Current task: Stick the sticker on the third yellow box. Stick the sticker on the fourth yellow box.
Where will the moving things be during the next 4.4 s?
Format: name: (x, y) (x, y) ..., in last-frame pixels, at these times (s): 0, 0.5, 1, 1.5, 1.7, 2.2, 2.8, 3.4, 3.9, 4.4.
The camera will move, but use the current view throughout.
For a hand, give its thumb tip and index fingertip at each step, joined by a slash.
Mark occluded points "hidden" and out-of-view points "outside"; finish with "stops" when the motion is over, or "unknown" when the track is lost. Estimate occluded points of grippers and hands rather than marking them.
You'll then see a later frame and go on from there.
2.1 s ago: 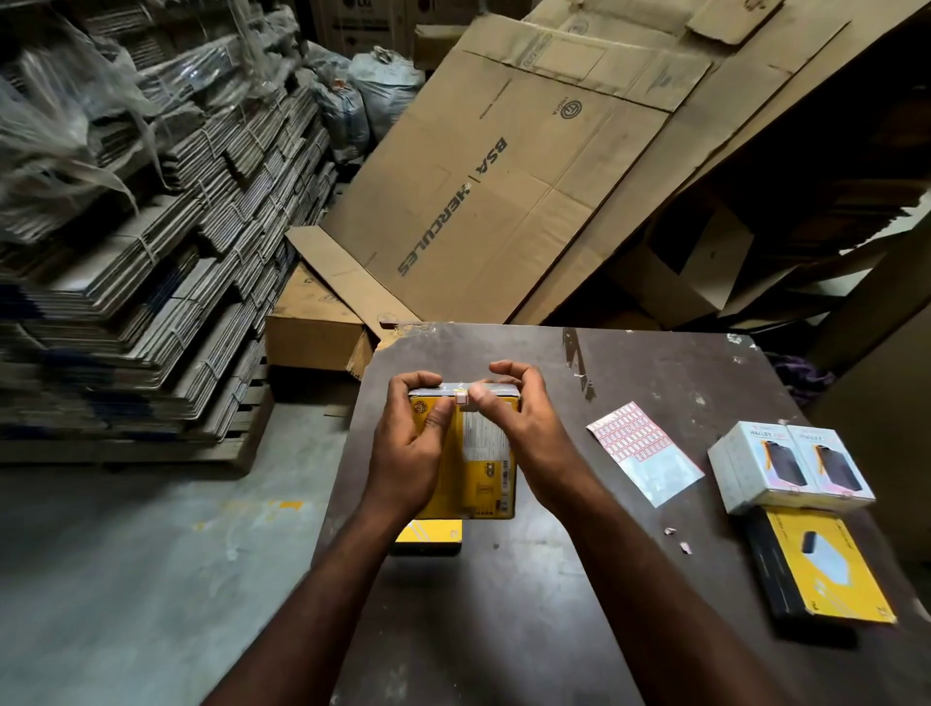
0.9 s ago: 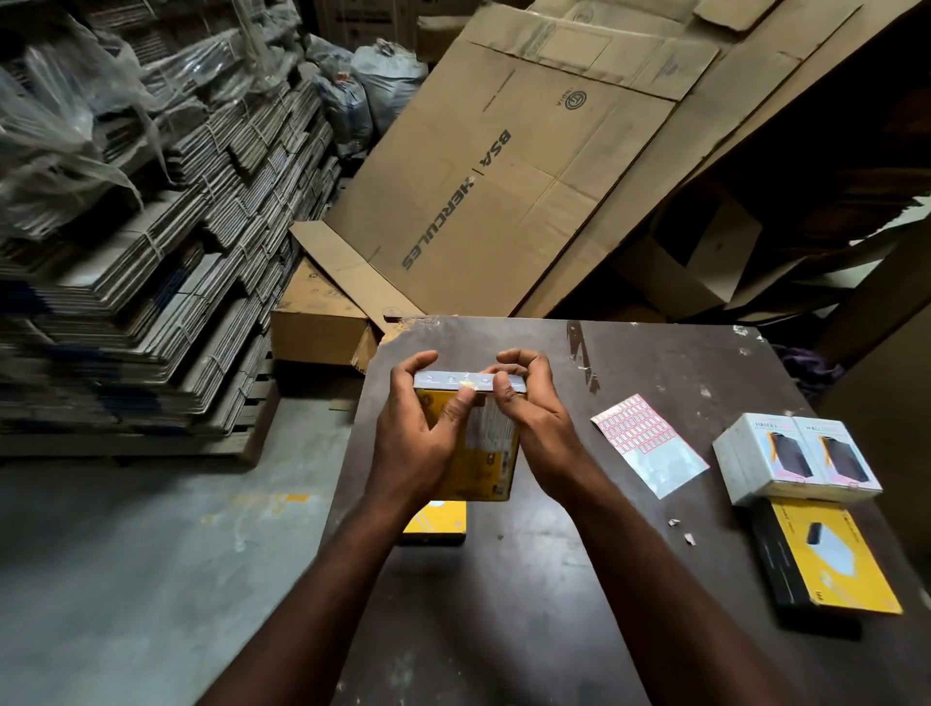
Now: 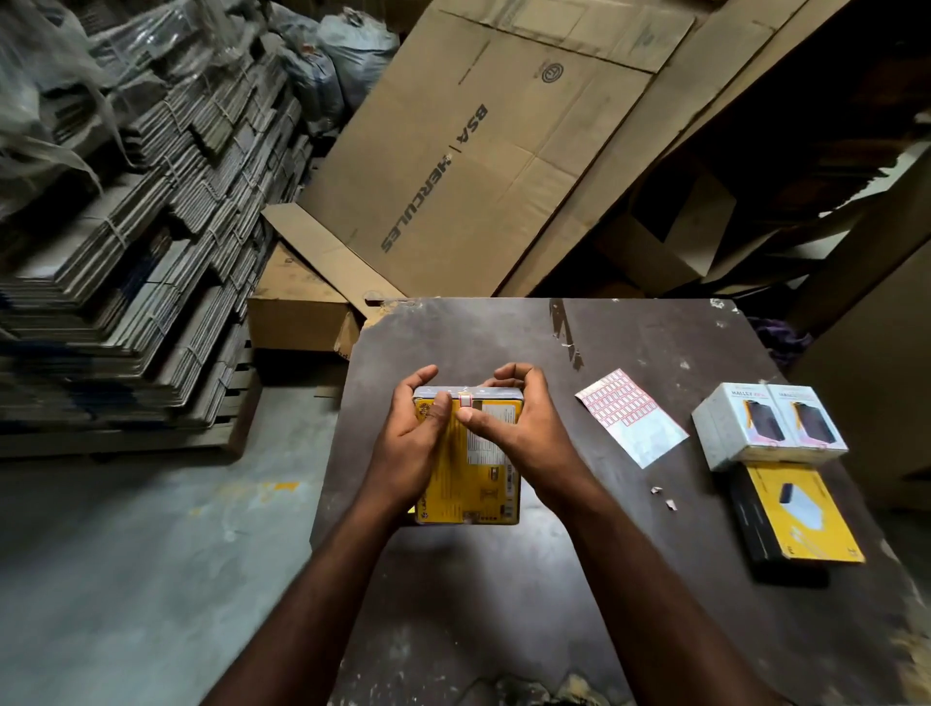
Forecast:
yellow product box: (467, 456) (528, 447) (670, 440) (753, 464) (788, 488) (826, 514) (813, 507) stops
left hand: (443, 392)/(435, 363) (513, 422)/(500, 395) (622, 404)/(642, 396) (721, 461)/(688, 430) (754, 497)/(726, 459) (792, 514)/(773, 489) (786, 508)/(756, 482) (660, 461)/(640, 443) (433, 478)/(418, 462) (405, 496)/(391, 479)
right hand: (461, 406)/(494, 374) (548, 395)/(572, 385) (626, 417)/(629, 400) (761, 432)/(742, 433) (802, 451)/(777, 461) (830, 486)/(831, 509) (820, 482)/(821, 490) (720, 454)/(726, 448) (492, 483)/(496, 470) (444, 520)/(447, 466)

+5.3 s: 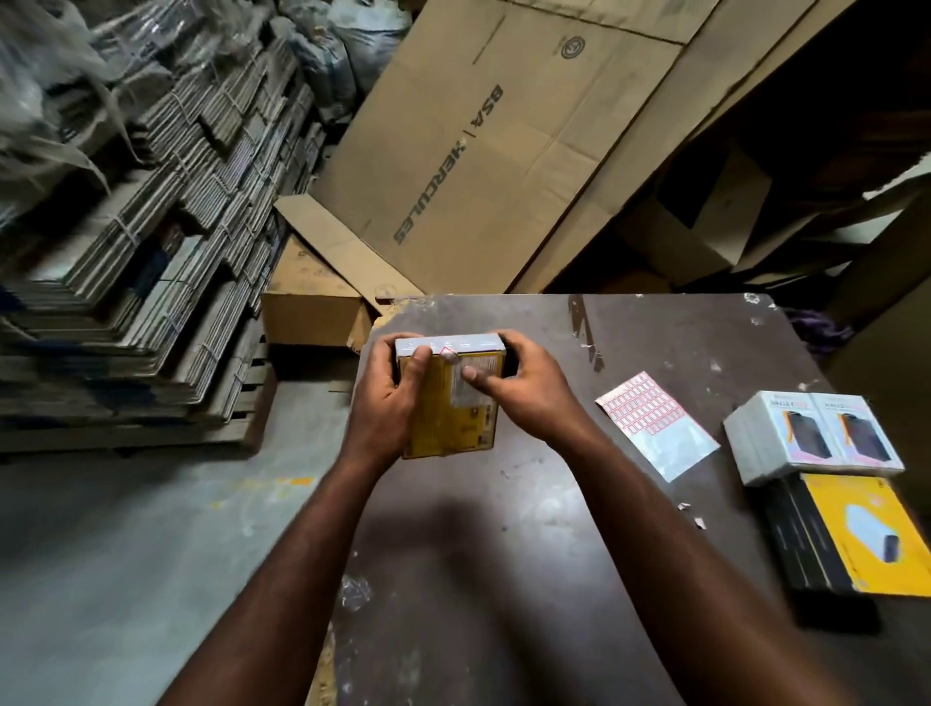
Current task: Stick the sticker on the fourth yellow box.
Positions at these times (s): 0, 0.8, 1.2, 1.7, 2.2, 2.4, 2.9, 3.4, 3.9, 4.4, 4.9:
yellow product box: (449, 396) (450, 437) (455, 438) (456, 438) (455, 425) (456, 428) (459, 428) stops
left hand: (423, 346)/(422, 344) (426, 368)/(420, 368) (423, 366)/(421, 370) (420, 366)/(419, 369) (404, 358)/(404, 362) (407, 356)/(405, 360) (424, 359)/(416, 355) (428, 358)/(428, 356) (432, 360)/(439, 361) (435, 363)/(441, 362) (428, 362)/(435, 362)
right hand: (462, 368)/(477, 342) (454, 375)/(453, 366) (453, 367)/(449, 363) (469, 359)/(460, 357) (449, 353)/(436, 348) (448, 357)/(435, 348) (446, 362)/(444, 349) (449, 358)/(452, 344) (453, 361)/(453, 346) (461, 362)/(465, 325) (463, 365)/(467, 327)

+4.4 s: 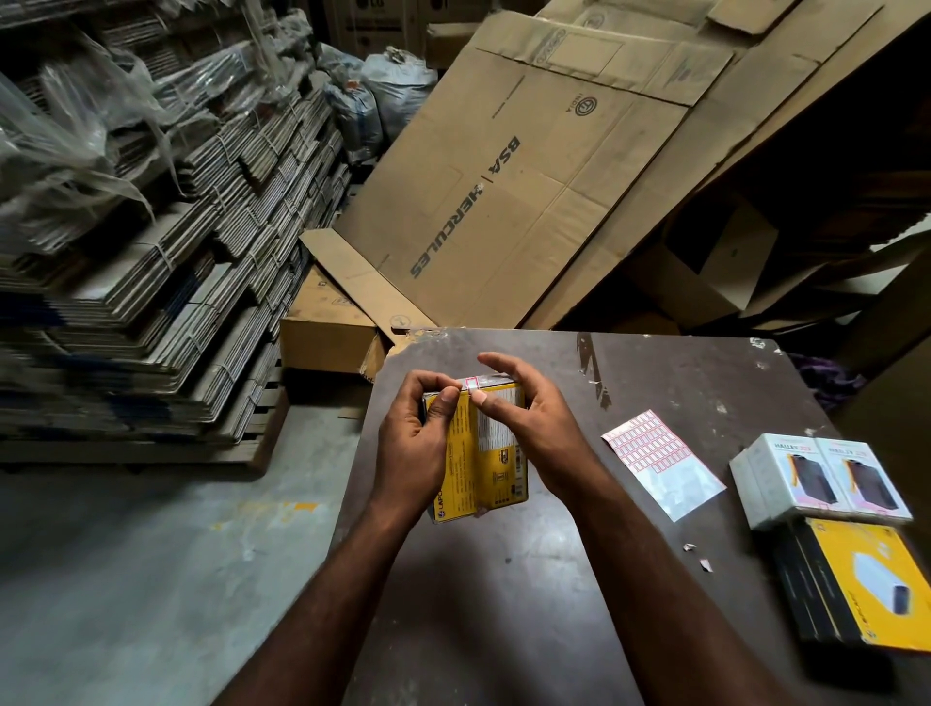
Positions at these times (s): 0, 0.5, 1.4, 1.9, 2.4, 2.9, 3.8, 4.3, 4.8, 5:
yellow product box: (476, 448) (473, 449) (482, 451) (482, 457) (462, 455) (468, 438) (463, 438) (472, 450) (504, 413) (488, 413)
left hand: (449, 388)/(454, 388) (442, 387)/(449, 388) (454, 384)/(461, 384) (460, 390)/(466, 392) (462, 393)/(431, 381) (449, 386)/(428, 358) (463, 401)/(436, 379) (462, 409)/(420, 355) (457, 424)/(437, 380) (442, 411)/(421, 380)
right hand: (473, 389)/(478, 355) (475, 391)/(479, 357) (487, 395)/(476, 374) (485, 396)/(478, 381) (487, 414)/(480, 353) (481, 403)/(499, 351) (501, 382)/(495, 380) (474, 395)/(484, 356) (527, 360)/(539, 349) (512, 376)/(542, 351)

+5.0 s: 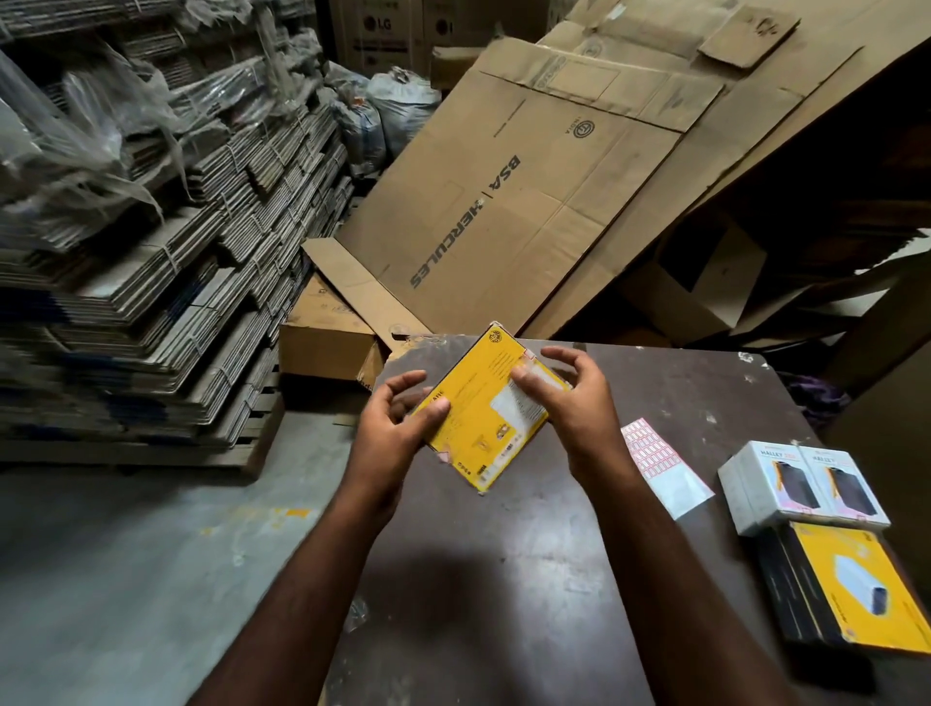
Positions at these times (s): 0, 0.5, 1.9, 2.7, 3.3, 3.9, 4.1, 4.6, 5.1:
yellow product box: (489, 408) (475, 413) (484, 421) (476, 443) (468, 449) (475, 454) stops
left hand: (446, 404)/(426, 376) (458, 408)/(430, 358) (472, 397)/(448, 352) (464, 409)/(461, 359) (460, 411)/(460, 377) (468, 413)/(469, 375) (470, 413)/(472, 377) (467, 414)/(471, 387) (466, 415)/(470, 389)
right hand: (513, 373)/(541, 351) (495, 421)/(510, 314) (494, 388)/(496, 353) (500, 387)/(498, 385) (497, 400)/(503, 402) (497, 399)/(496, 395) (496, 399)/(498, 394) (491, 399)/(493, 390) (487, 397)/(492, 390)

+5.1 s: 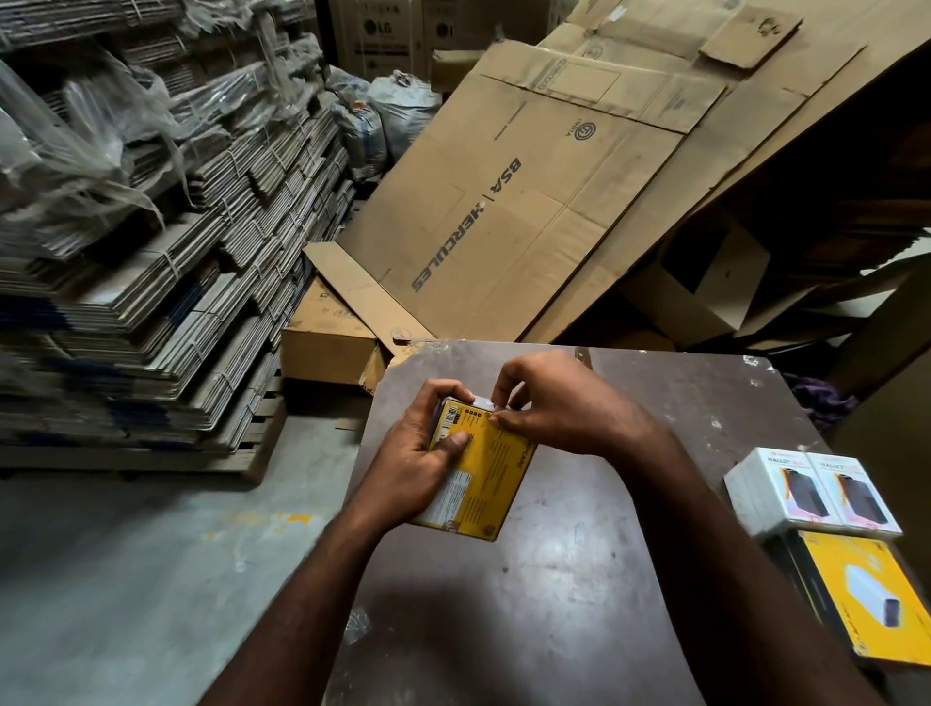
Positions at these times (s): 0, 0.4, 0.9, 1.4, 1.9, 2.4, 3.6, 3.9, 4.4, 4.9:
yellow product box: (476, 467) (480, 475) (480, 468) (483, 472) (474, 483) (474, 471) (490, 476) (492, 481) (499, 485) (525, 500)
left hand: (466, 426)/(471, 399) (468, 434)/(470, 405) (465, 429)/(463, 398) (467, 431)/(462, 399) (464, 417)/(454, 390) (470, 418)/(448, 391) (489, 427)/(471, 394) (496, 444)/(466, 390) (490, 450)/(477, 398) (495, 452)/(505, 416)
right hand: (488, 408)/(493, 400) (489, 415)/(496, 399) (483, 413)/(497, 386) (490, 410)/(501, 383) (483, 440)/(499, 393) (476, 444)/(501, 389) (510, 409)/(517, 414) (513, 398)/(513, 402) (501, 474)/(513, 405) (524, 454)/(541, 422)

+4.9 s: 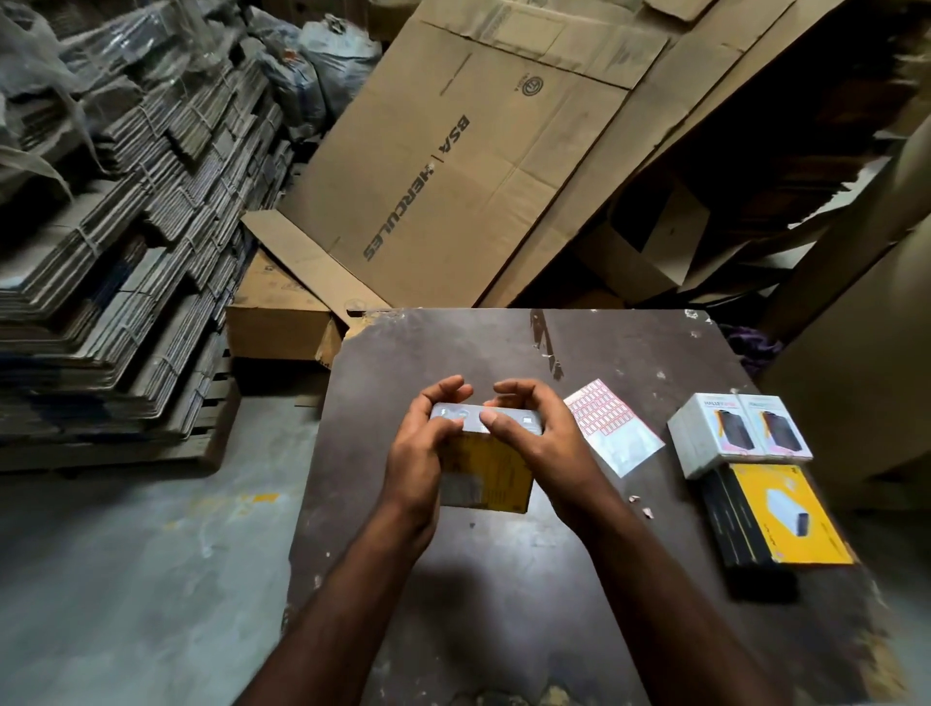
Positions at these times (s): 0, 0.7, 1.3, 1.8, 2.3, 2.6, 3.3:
yellow product box: (484, 459) (618, 460) (742, 454) (814, 504) (804, 506) stops
left hand: (453, 416)/(462, 380) (585, 421)/(586, 428) (705, 468)/(689, 438) (778, 496)/(761, 491) (767, 501)/(749, 492) (774, 502)/(754, 490) (732, 493)/(711, 473)
right hand: (482, 415)/(497, 383) (633, 429)/(628, 416) (753, 456)/(750, 427) (836, 490)/(825, 472) (835, 496)/(822, 481) (834, 498)/(827, 482) (813, 475)/(837, 461)

